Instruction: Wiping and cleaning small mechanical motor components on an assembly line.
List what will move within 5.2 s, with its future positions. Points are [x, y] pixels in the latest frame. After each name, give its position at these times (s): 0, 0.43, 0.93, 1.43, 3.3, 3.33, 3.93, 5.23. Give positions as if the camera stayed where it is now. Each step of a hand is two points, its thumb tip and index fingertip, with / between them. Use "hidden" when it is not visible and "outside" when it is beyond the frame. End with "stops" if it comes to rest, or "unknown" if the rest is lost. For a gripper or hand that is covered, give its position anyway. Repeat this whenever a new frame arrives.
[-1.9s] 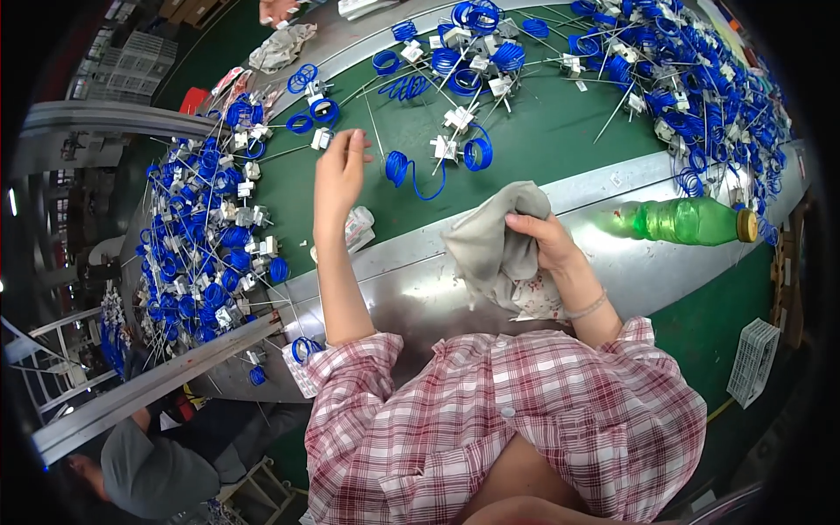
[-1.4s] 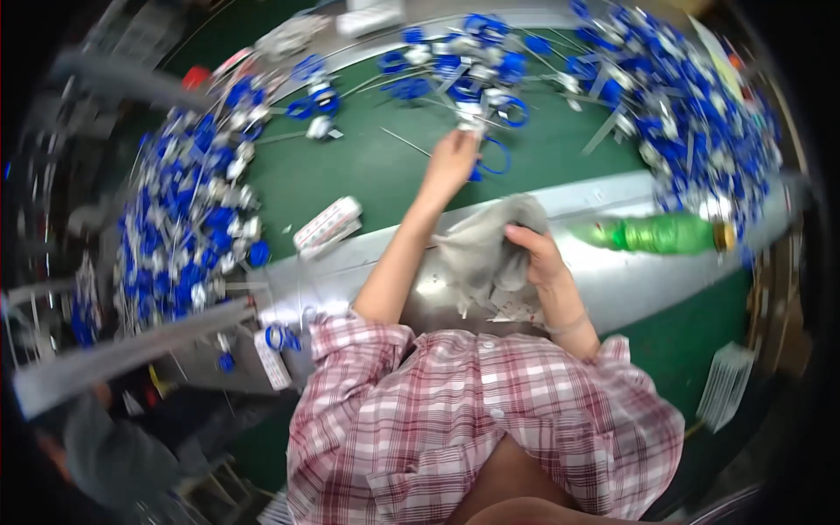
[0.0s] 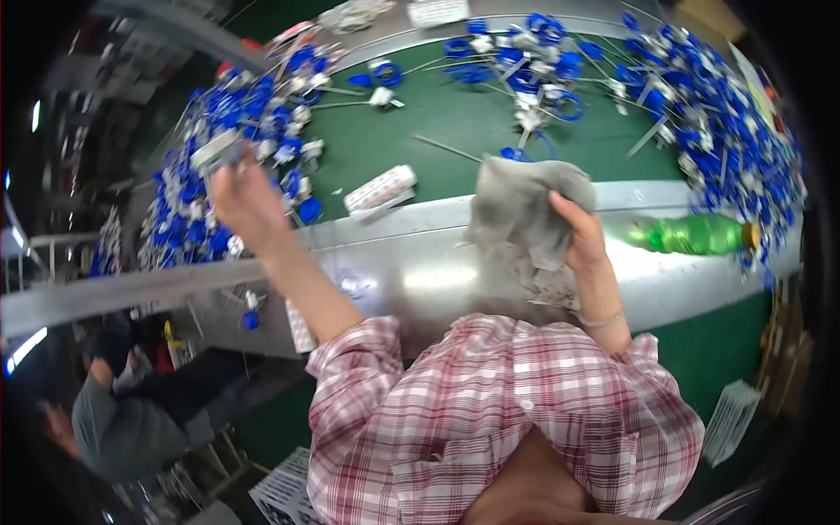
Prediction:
grey wiping cloth: [522, 210] [526, 206] [535, 208] [553, 193] [550, 217] [548, 217] [536, 237] [553, 257]
white thermostat component with loose blue coil: [218, 152] [430, 165] [518, 220] [542, 196] [551, 207] [549, 207] [534, 235] [556, 235]
white thermostat component with blue coil: [617, 89] [617, 89] [617, 89] [597, 80] [325, 152] stops
left hand: [219, 173]/[223, 162] [449, 196]/[423, 137] [605, 87]/[601, 71] [607, 93]/[612, 72] [371, 389]/[374, 377] [368, 387]/[371, 375] [465, 409]/[463, 396] [479, 324]/[466, 319]
right hand: [556, 196]/[541, 175] [555, 196]/[534, 174] [535, 224]/[509, 209] [561, 203]/[535, 198] [556, 200]/[532, 188] [559, 200]/[535, 189] [544, 226]/[518, 216] [563, 213]/[533, 216]

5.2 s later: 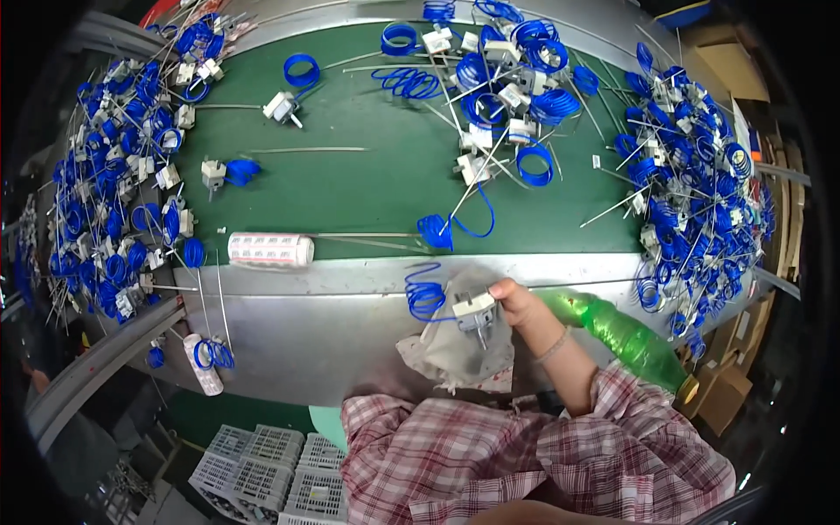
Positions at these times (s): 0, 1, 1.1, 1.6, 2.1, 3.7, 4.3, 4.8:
grey wiping cloth: [466, 335] [444, 309] [441, 311] [478, 266] [468, 301] [400, 517] hidden hidden
white thermostat component with loose blue coil: [474, 310] [446, 266] [439, 268] [492, 240] [489, 273] [328, 495] [367, 446] outside
white thermostat component with blue coil: [214, 173] [214, 173] [214, 173] [214, 173] [215, 177] [269, 139] stops
left hand: [384, 342]/[371, 334] [381, 364]/[373, 359] [397, 314]/[390, 311] [334, 407]/[333, 392] [219, 192]/[203, 178] [284, 508]/[329, 478] [398, 464]/[386, 431] outside
right hand: [488, 290]/[452, 277] [471, 250]/[443, 251] [463, 256]/[436, 252] [514, 237]/[486, 227] [511, 273]/[487, 259] outside/[413, 511] unknown

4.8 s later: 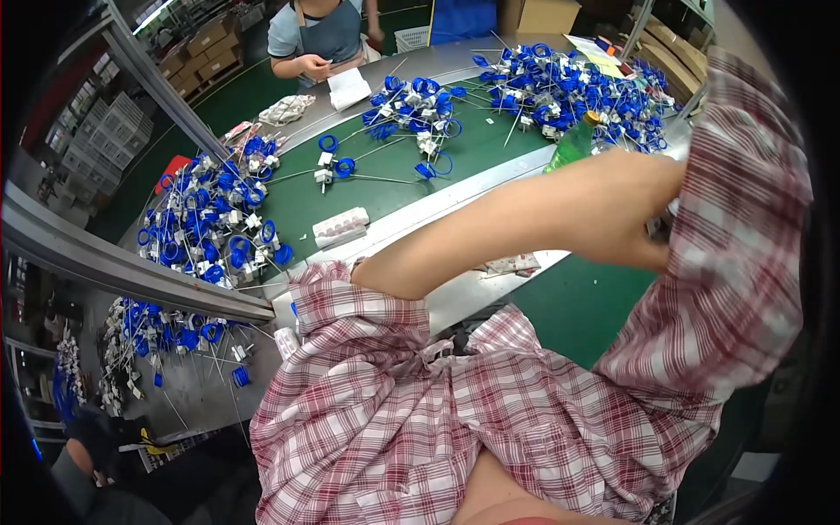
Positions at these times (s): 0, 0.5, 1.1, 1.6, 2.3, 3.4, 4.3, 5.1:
grey wiping cloth: hidden hidden [433, 138] [362, 150] [412, 124] [465, 148] [488, 142] [477, 135]
white thermostat component with loose blue coil: [664, 220] [543, 209] [401, 149] [332, 158] [375, 139] [412, 129] [442, 145] [446, 137]
left hand: [675, 270]/[683, 192] [545, 247]/[537, 168] [413, 168]/[388, 134] [349, 171]/[324, 151] [395, 154]/[365, 131] [418, 136]/[405, 122] [431, 98]/[423, 135] [432, 92]/[424, 140]

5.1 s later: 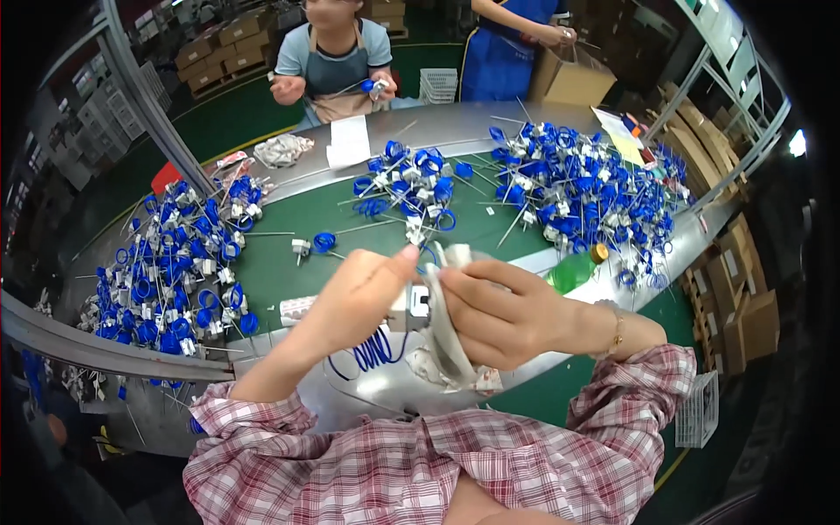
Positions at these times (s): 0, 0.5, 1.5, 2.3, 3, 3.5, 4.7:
grey wiping cloth: [446, 322] [546, 194] [387, 327] [438, 327] [393, 261] [406, 313] [427, 320]
white thermostat component with loose blue coil: [411, 307] [310, 334] [359, 339] [376, 332] [356, 298] [369, 330] [383, 335]
left hand: [406, 244]/[386, 299] [275, 289]/[329, 291] [342, 289]/[367, 314] [363, 282]/[380, 317] [339, 256]/[359, 293] [362, 281]/[384, 298] [379, 288]/[401, 319]
right hand: [456, 318]/[456, 304] [533, 198]/[525, 183] [417, 336]/[424, 333] [480, 273]/[444, 283] [413, 234]/[403, 224] [436, 345]/[428, 334] [439, 342]/[447, 340]

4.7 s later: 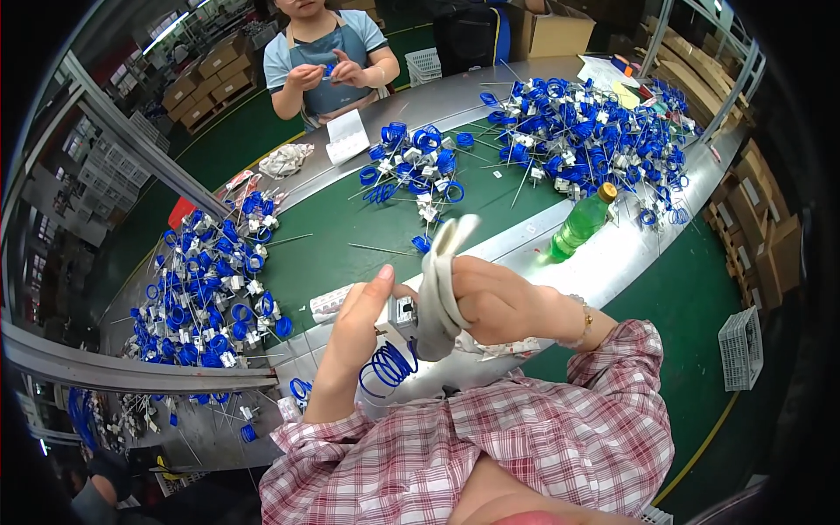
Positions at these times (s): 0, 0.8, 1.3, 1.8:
left hand: [388, 268]/[416, 295] [387, 262]/[417, 288] [372, 259]/[403, 282] [386, 270]/[417, 294]

